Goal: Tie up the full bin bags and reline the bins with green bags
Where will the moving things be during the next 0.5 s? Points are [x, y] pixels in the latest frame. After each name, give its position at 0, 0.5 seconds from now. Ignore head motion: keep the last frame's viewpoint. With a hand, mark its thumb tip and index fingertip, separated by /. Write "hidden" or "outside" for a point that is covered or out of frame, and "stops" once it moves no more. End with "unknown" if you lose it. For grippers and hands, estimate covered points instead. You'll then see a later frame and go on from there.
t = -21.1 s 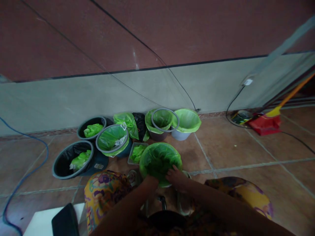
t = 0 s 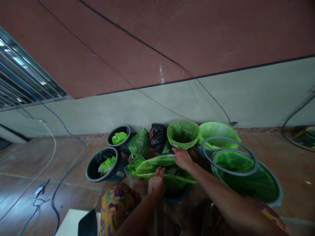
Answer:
left hand: [161, 182]/[164, 170] [162, 177]/[165, 179]

